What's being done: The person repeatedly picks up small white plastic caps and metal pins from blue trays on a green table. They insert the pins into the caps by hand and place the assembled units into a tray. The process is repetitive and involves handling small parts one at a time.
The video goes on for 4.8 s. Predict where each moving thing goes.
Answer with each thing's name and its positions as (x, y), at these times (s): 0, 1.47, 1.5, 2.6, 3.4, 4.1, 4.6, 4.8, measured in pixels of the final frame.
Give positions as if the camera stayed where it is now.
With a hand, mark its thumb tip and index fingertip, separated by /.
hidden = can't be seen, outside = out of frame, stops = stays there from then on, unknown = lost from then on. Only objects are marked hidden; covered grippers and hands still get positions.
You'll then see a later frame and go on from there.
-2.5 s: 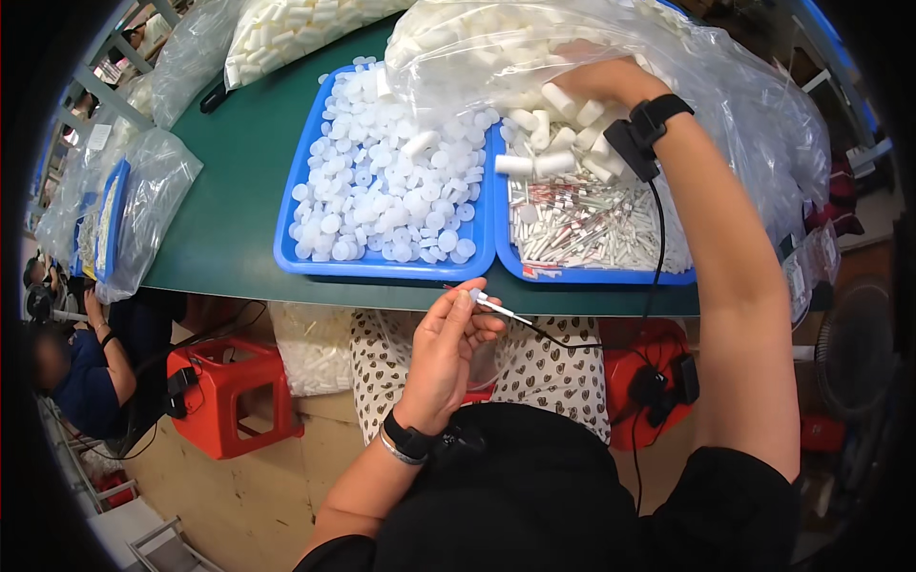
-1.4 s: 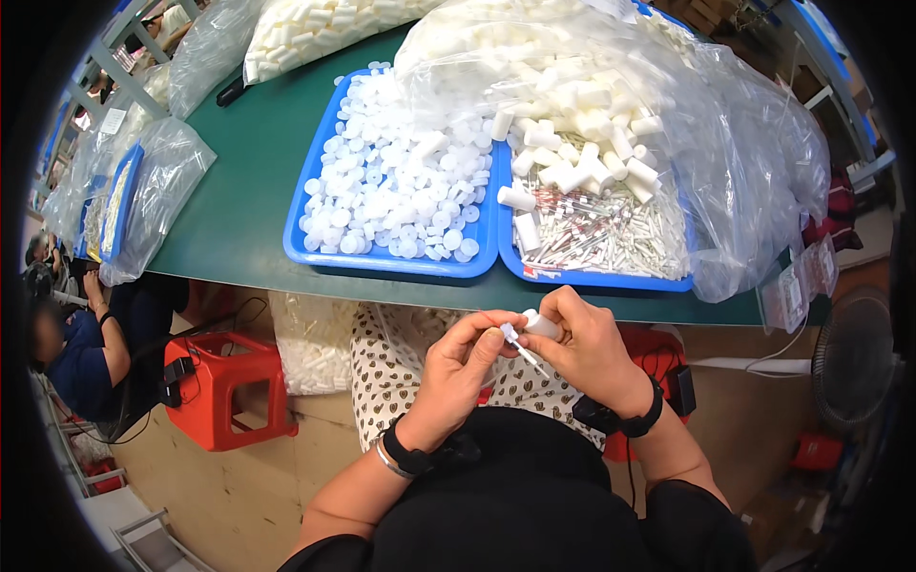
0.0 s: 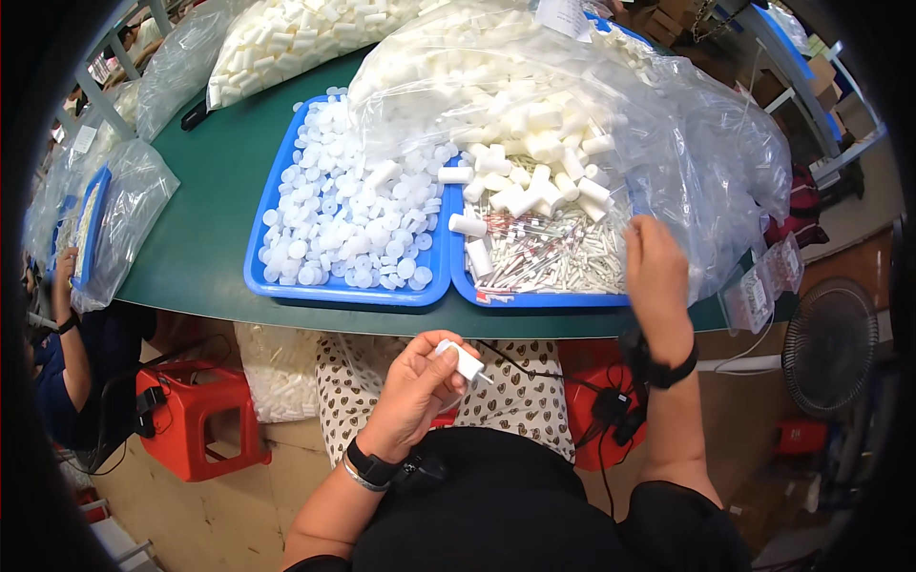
white round plastic cap with pin: (444, 349) (459, 383) (458, 383) (438, 367) hidden hidden hidden hidden
white cylindrical tube: (464, 362) (474, 380) (474, 380) (456, 368) (434, 382) hidden hidden hidden
left hand: (453, 348)/(459, 336) (494, 385)/(497, 340) (494, 385)/(496, 341) (417, 342)/(462, 328) (414, 360)/(449, 359) (413, 354)/(430, 347) (419, 277)/(421, 256) (422, 274)/(421, 258)
right hand: (628, 233)/(634, 227) (480, 386)/(469, 372) (479, 387)/(467, 373) (456, 381)/(454, 354) (429, 391)/(429, 377) (543, 275)/(539, 263) (541, 259)/(536, 256) (538, 263)/(534, 261)

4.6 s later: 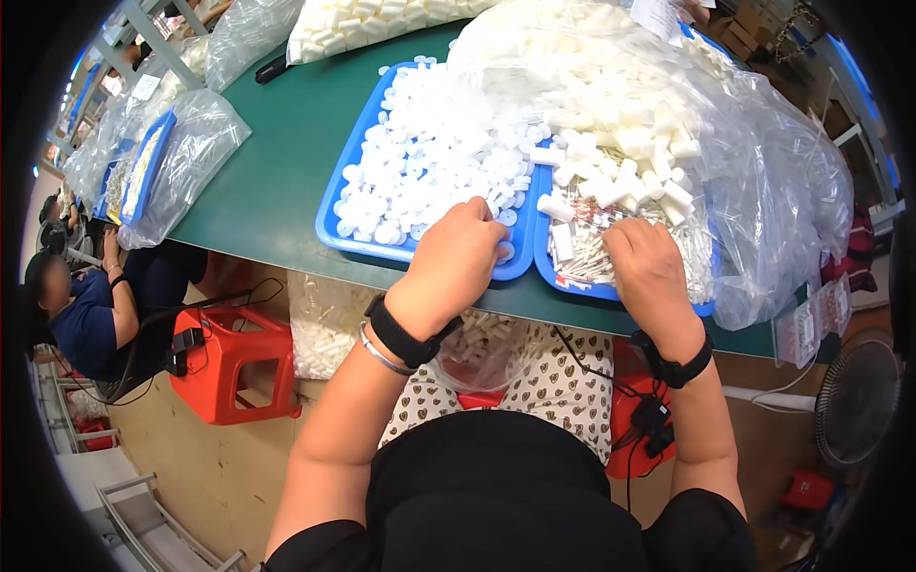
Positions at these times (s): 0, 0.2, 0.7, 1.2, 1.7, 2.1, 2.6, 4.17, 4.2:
white round plastic cap: hidden hidden (536, 295) (523, 310) (516, 309) (515, 311) (534, 322) (517, 312) (516, 312)
thin white pin with wires: hidden hidden (609, 208) (547, 315) (555, 319) (557, 316) (549, 322) (540, 327) (539, 327)
left hand: (499, 252)/(503, 232) (504, 249)/(505, 233) (520, 287)/(542, 285) (500, 299)/(531, 306) (495, 298)/(521, 305) (497, 301)/(521, 303) (522, 317)/(539, 314) (501, 302)/(527, 308) (500, 302)/(526, 307)
right hand: (621, 254)/(617, 249) (617, 257)/(614, 254) (621, 221)/(616, 197) (563, 331)/(567, 316) (570, 329)/(574, 326) (571, 326)/(578, 323) (565, 329)/(571, 325) (650, 253)/(643, 243) (652, 250)/(644, 239)

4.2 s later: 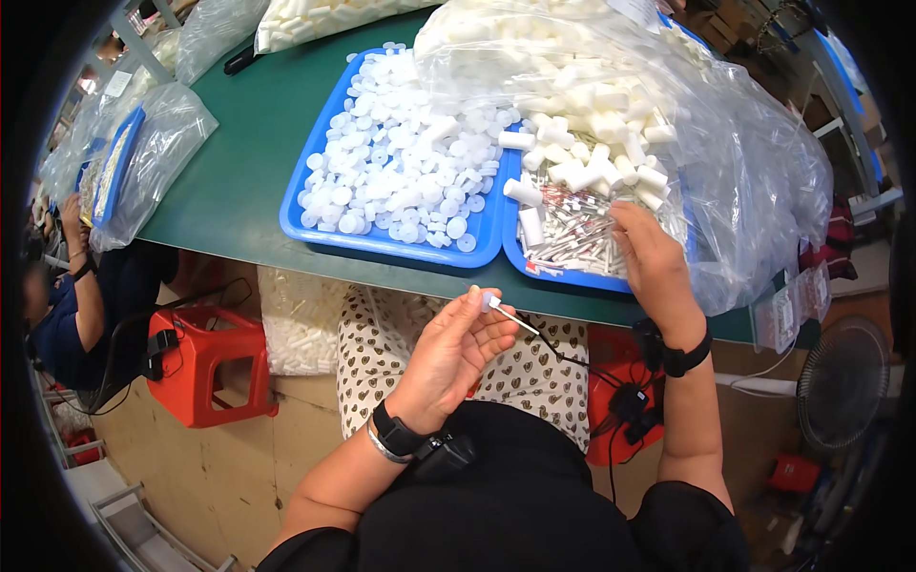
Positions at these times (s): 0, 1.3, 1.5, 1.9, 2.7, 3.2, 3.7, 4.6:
white round plastic cap: (487, 300) (479, 292) (483, 294) (499, 301) (487, 292) (492, 303) (489, 315) (473, 316)
thin white pin with wires: (511, 316) (504, 296) (507, 298) (509, 308) (511, 309) (523, 328) (533, 344) (527, 325)
white cylindrical tube: (531, 226) (531, 226) (531, 226) (531, 226) (518, 284) (508, 316) (511, 327) (501, 321)
left hand: (470, 291)/(497, 296) (467, 291)/(485, 281) (471, 294)/(489, 282) (486, 300)/(506, 290) (467, 290)/(497, 278) (482, 307)/(497, 292) (501, 324)/(505, 299) (490, 304)/(505, 308)
right hand: (626, 236)/(618, 225) (558, 302)/(560, 293) (552, 305)/(553, 297) (521, 319)/(517, 309) (531, 292)/(523, 270) (516, 328)/(523, 313) (599, 270)/(598, 262) (550, 338)/(553, 305)

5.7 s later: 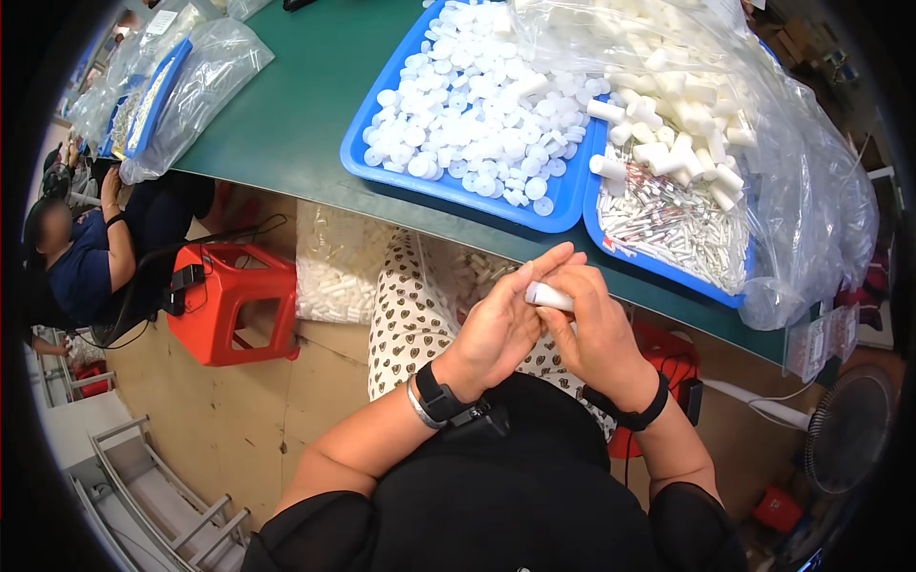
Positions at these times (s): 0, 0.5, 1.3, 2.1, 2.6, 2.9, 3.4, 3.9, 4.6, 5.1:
white round plastic cap: (532, 293) (525, 294) (513, 294) hidden hidden hidden hidden hidden hidden hidden
white cylindrical tube: (554, 297) (538, 299) (525, 311) (515, 308) hidden hidden hidden hidden hidden hidden
thin white pin with wires: hidden hidden hidden hidden hidden hidden (699, 233) (643, 276) (621, 284) (595, 297)
left hand: (528, 267)/(569, 249) (513, 271)/(556, 261) (493, 260)/(551, 261) (497, 284)/(541, 288) (448, 262)/(475, 278) (546, 274)/(556, 260) (538, 197)/(543, 181) (554, 258)/(581, 256) (537, 259)/(563, 258) (550, 270)/(566, 261)
right hand: (549, 307)/(551, 278) (533, 309)/(539, 285) (537, 297)/(509, 318) (516, 310)/(502, 312) (554, 308)/(565, 278) (653, 231)/(650, 219) (688, 236)/(690, 223) (653, 278)/(649, 265) (624, 287)/(625, 274) (588, 301)/(597, 293)

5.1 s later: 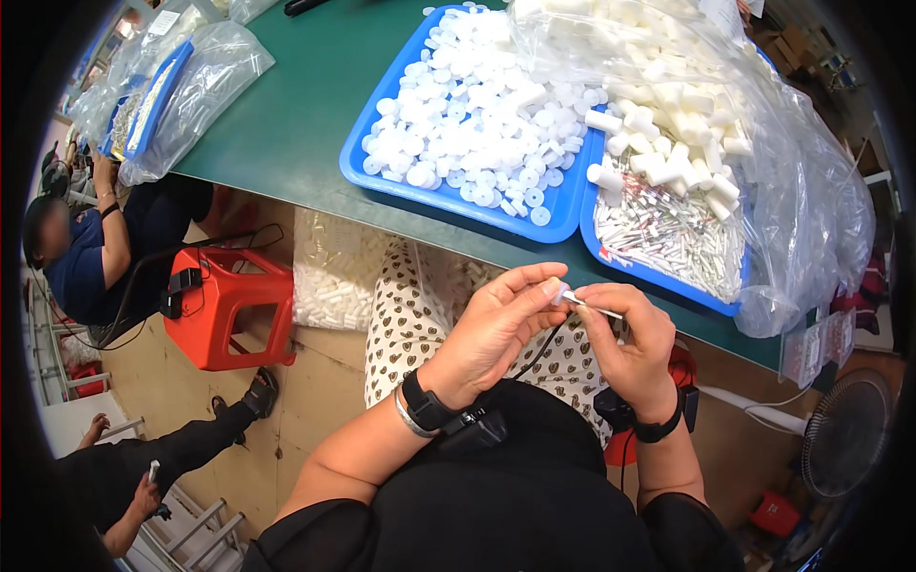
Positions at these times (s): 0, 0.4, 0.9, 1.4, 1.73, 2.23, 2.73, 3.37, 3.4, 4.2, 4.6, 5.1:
white round plastic cap: (560, 290) (557, 289) (539, 285) (543, 282) (526, 261) (553, 277) (539, 268) (540, 278) (541, 281) (556, 299) (544, 314) (529, 298)
thin white pin with wires: (591, 306) (570, 295) (558, 301) (568, 301) (552, 273) (567, 286) (562, 287) (558, 302) (559, 307) (590, 344) (588, 330) (585, 312)
white cylindrical tube: (604, 177) (604, 177) (604, 177) (604, 177) (604, 177) (604, 177) (603, 176) (571, 287) (572, 290) (570, 318) (565, 321) (558, 306)
left hand: (547, 280)/(563, 271) (545, 283)/(564, 278) (531, 274)/(553, 273) (532, 273)/(554, 265) (512, 255)/(537, 242) (542, 276)/(556, 250) (525, 264)/(548, 250) (522, 271)/(553, 263) (526, 273)/(555, 266) (568, 308)/(574, 279) (580, 336)/(581, 302) (553, 292)/(569, 288)
right hand: (583, 310)/(592, 302) (578, 305)/(580, 297) (578, 298)/(578, 290) (623, 232)/(621, 226) (606, 290)/(611, 280) (590, 294)/(589, 292) (610, 197)/(612, 178) (577, 297)/(566, 284) (579, 298)/(563, 289) (606, 324)/(603, 306) (752, 234)/(754, 230) (637, 314)/(647, 285)

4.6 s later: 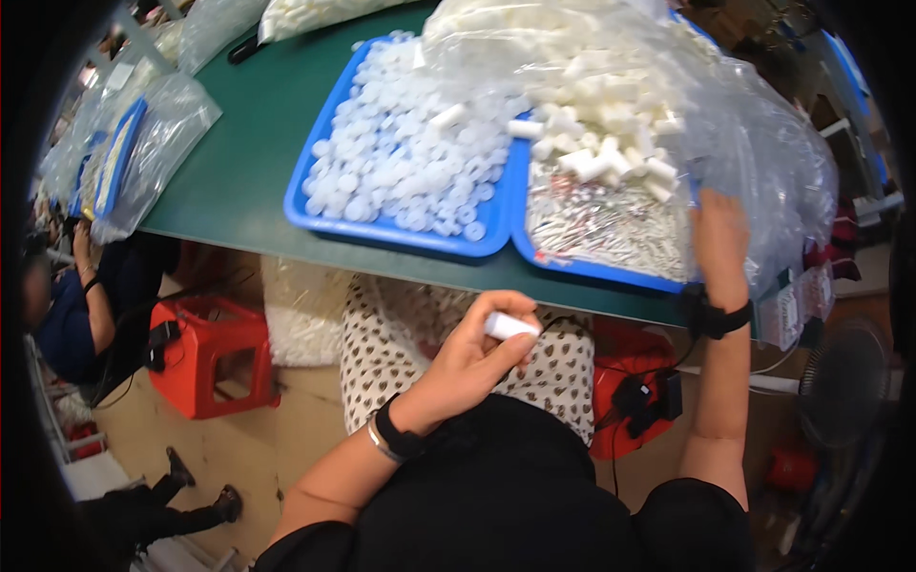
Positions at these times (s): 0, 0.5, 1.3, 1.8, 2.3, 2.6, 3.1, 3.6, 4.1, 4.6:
white round plastic cap: (491, 323) (473, 310) (473, 315) (496, 339) (492, 324) hidden hidden hidden hidden hidden
thin white pin with wires: (536, 333) (530, 316) (525, 308) hidden hidden hidden hidden hidden hidden hidden
white cylindrical tube: (514, 327) (502, 314) (497, 312) (514, 337) (508, 323) (495, 334) (486, 328) (484, 328) (473, 340) hidden
left hand: (529, 340)/(526, 306) (494, 301)/(511, 295) (501, 314)/(507, 295) (525, 351)/(542, 304) (487, 305)/(522, 282) (482, 313)/(504, 286) (463, 304)/(505, 290) (453, 307)/(491, 290) (461, 312)/(495, 302) (436, 306)/(451, 305)
right hand: (703, 210)/(705, 205) (584, 309)/(588, 280) (527, 331)/(534, 306) (518, 346)/(512, 330) (505, 333)/(508, 310) (491, 339)/(492, 317) (484, 338)/(486, 310) (475, 333)/(476, 320) (476, 338)/(468, 337) (549, 271)/(554, 257)

